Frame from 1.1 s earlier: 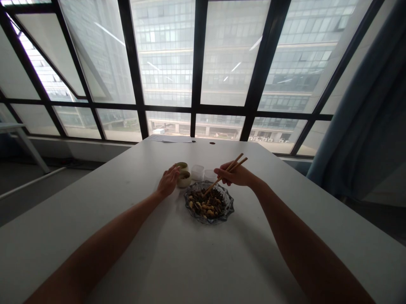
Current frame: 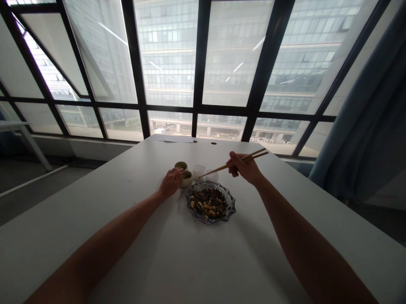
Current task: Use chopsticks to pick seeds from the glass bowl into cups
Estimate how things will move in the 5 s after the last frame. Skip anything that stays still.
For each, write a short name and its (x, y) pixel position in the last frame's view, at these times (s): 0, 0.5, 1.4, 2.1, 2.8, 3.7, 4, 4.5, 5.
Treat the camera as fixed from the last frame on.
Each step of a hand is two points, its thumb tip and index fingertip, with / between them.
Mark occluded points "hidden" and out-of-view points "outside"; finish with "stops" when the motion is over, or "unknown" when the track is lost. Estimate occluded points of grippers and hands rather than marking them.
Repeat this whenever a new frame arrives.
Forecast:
pair of wooden chopsticks: (233, 164) (239, 159) (232, 165) (223, 173) (224, 172) (232, 168) (242, 157) (244, 159) (241, 161)
left hand: (180, 172)/(185, 170) (181, 173)/(185, 171) (181, 174)/(186, 170) (176, 174)/(179, 167) (177, 174)/(179, 174) (178, 176)/(176, 172) (175, 178)/(176, 175) (176, 176)/(175, 173) (179, 171)/(180, 166)
right hand: (229, 152)/(228, 165) (242, 146)/(233, 157) (230, 151)/(227, 167) (214, 165)/(217, 176) (217, 162)/(219, 175) (228, 156)/(227, 168) (249, 142)/(242, 156) (245, 144)/(240, 157) (238, 148)/(234, 161)

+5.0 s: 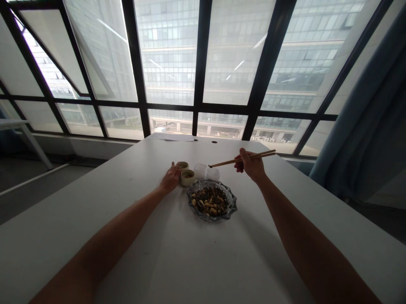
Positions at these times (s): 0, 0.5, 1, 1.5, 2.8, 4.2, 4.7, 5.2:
pair of wooden chopsticks: (242, 160) (243, 158) (244, 161) (242, 164) (235, 166) (232, 169) stops
left hand: (180, 169)/(181, 164) (188, 183)/(188, 169) (187, 183)/(188, 170) (188, 183)/(188, 170) (189, 182)/(188, 171) (190, 181)/(188, 171) (179, 171)/(182, 167) (179, 172)/(181, 165)
right hand: (240, 146)/(236, 159) (245, 144)/(239, 157) (241, 149)/(238, 161) (232, 156)/(235, 169) (227, 159)/(230, 169) (220, 165)/(227, 176) (221, 166)/(229, 176) (219, 171)/(228, 179)

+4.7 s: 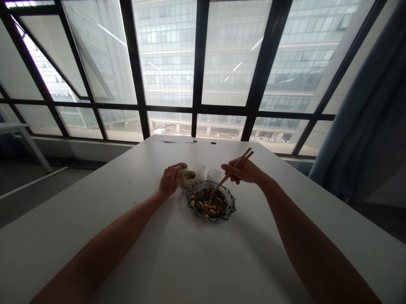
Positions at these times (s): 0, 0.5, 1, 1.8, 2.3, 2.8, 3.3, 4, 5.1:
pair of wooden chopsticks: (232, 171) (230, 172) (233, 169) (239, 161) (219, 161) (197, 169) (227, 171) stops
left hand: (178, 172)/(181, 168) (178, 174)/(180, 167) (179, 175)/(181, 168) (178, 178)/(177, 176) (180, 178)/(177, 168) (182, 177)/(177, 167) (180, 176)/(175, 167) (180, 176)/(176, 167) (181, 172)/(181, 174)
right hand: (220, 167)/(227, 177) (218, 172)/(226, 180) (228, 159)/(231, 170) (243, 146)/(239, 158) (217, 148)/(214, 159) (186, 168)/(192, 174) (221, 160)/(223, 173) (217, 167)/(222, 178) (215, 168)/(223, 177)

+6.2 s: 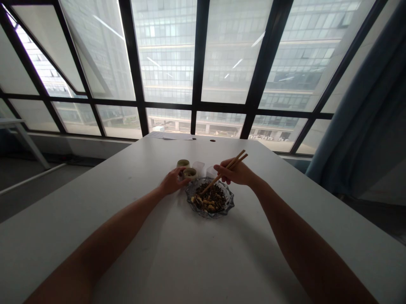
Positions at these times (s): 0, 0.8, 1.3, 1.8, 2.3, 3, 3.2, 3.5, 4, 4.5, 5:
pair of wooden chopsticks: (223, 172) (223, 172) (222, 173) (222, 172) (229, 169) (231, 160) (227, 162) (234, 163) (227, 174) (233, 168) (237, 165)
right hand: (212, 168)/(220, 177) (213, 168)/(220, 176) (208, 174)/(217, 180) (212, 169)/(218, 176) (229, 158)/(228, 168) (230, 151)/(227, 159) (224, 153)/(221, 161) (231, 149)/(228, 165) (214, 170)/(222, 179) (219, 163)/(229, 174) (224, 159)/(229, 171)

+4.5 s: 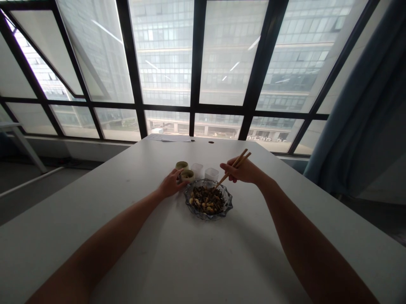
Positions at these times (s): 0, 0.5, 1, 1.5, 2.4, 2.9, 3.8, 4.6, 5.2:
pair of wooden chopsticks: (232, 170) (235, 167) (235, 166) (229, 171) (230, 168) (236, 160) (237, 160) stops
left hand: (188, 182)/(185, 169) (186, 183)/(185, 169) (185, 185)/(184, 171) (185, 185)/(185, 170) (185, 185)/(184, 171) (186, 186)/(184, 170) (182, 173)/(183, 167) stops
right hand: (218, 165)/(227, 176) (222, 161)/(227, 172) (225, 159)/(228, 171) (219, 164)/(224, 175) (223, 158)/(224, 170) (239, 146)/(234, 158) (238, 147)/(234, 160) (241, 145)/(235, 157) (235, 150)/(234, 162)

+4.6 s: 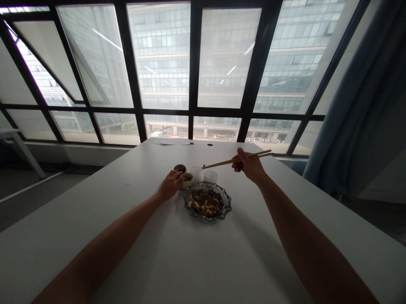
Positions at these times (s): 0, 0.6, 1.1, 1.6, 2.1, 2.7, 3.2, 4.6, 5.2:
pair of wooden chopsticks: (238, 160) (238, 163) (232, 168) (239, 162) (245, 162) (243, 165) (261, 194) (235, 209) (237, 207)
left hand: (182, 177)/(183, 172) (182, 177)/(184, 172) (183, 178)/(184, 172) (193, 176)/(195, 175) (204, 177)/(203, 180) (206, 177)/(205, 180) (189, 191)/(186, 183) (190, 199)/(186, 189) (190, 197)/(187, 188)
right hand: (238, 148)/(233, 159) (233, 153)/(232, 164) (224, 159)/(226, 170) (235, 153)/(233, 164) (240, 151)/(237, 163) (240, 157)/(238, 168) (249, 182)/(245, 196) (224, 200)/(231, 210) (228, 199)/(235, 210)

